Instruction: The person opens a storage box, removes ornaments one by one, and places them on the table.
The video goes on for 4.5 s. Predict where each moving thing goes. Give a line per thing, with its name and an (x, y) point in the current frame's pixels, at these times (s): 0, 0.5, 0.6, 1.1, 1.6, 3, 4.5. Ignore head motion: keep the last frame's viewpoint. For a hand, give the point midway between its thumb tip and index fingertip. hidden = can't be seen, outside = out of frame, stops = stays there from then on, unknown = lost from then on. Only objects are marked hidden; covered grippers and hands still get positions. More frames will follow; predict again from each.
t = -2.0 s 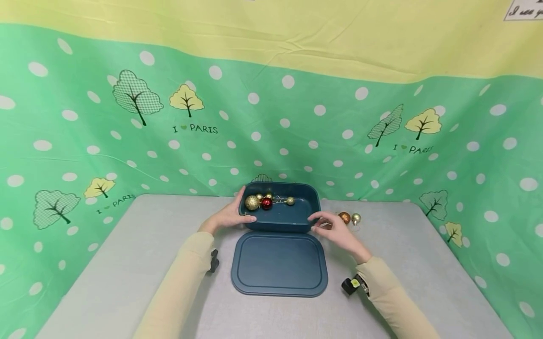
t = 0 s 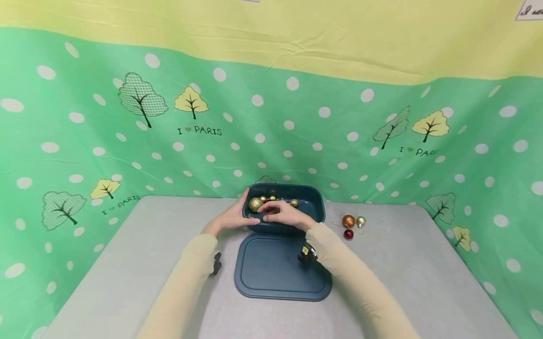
small shiny gold ball ornament: hidden hidden hidden hidden (256, 215) (308, 211) (353, 217)
right hand: (257, 217) (253, 219) (253, 219) (249, 222) (253, 216) (305, 210) (353, 218)

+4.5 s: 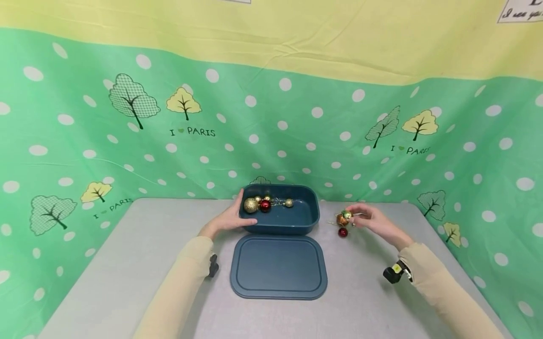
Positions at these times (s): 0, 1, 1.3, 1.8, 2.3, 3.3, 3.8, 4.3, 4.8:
small shiny gold ball ornament: (346, 216) (353, 231) stops
right hand: (347, 217) (353, 232) (352, 233) (357, 226) (334, 226) (301, 211) (288, 208) (284, 204) (282, 198)

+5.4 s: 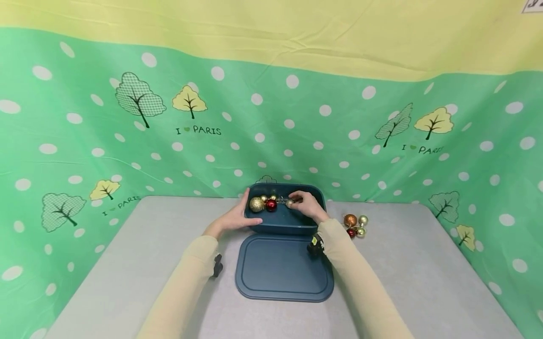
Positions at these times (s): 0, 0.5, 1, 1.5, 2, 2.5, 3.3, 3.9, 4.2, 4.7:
small glittery gold ball ornament: (289, 203) (282, 207) (285, 211) (283, 203) (286, 203) (299, 209) (331, 209) (353, 218) (364, 225) (373, 234)
right hand: (286, 202) (278, 209) (281, 212) (280, 204) (283, 204) (297, 210) (331, 210) (354, 218) (364, 225) (374, 236)

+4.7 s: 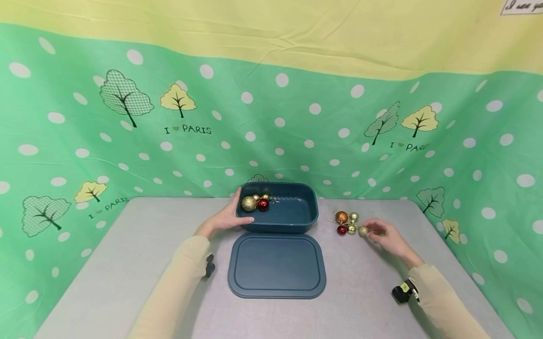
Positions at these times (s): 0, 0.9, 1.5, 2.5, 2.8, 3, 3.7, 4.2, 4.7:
right hand: (365, 232) (344, 226) (316, 211) (282, 210) (273, 206) (267, 203) (260, 199) (258, 205) (258, 212)

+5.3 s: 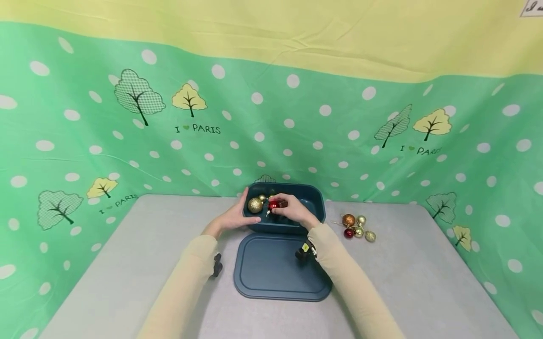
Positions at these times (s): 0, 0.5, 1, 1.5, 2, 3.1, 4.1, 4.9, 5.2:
shiny red ball ornament: (274, 204) (287, 206) (303, 206) (328, 207) (357, 215) (375, 221) (378, 226) stops
right hand: (267, 207) (280, 206) (296, 206) (323, 208) (352, 216) (371, 222) (373, 213) (334, 215) (319, 212)

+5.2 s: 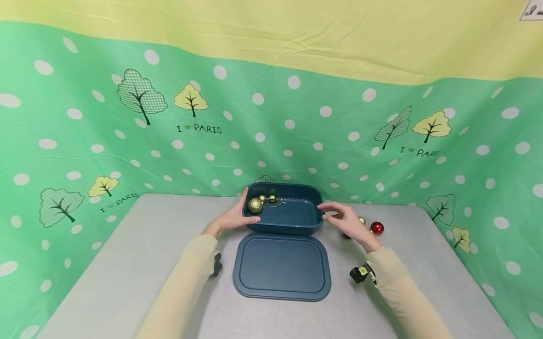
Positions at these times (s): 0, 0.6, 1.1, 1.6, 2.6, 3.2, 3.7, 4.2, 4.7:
large glittery gold ball ornament: (255, 205) (255, 205) (255, 205) (255, 205) (256, 207) (258, 205) (264, 209) (277, 208) (297, 209)
right hand: (319, 213) (292, 207) (274, 204) (260, 205) (251, 206) (255, 203) (261, 206) (274, 207) (294, 208)

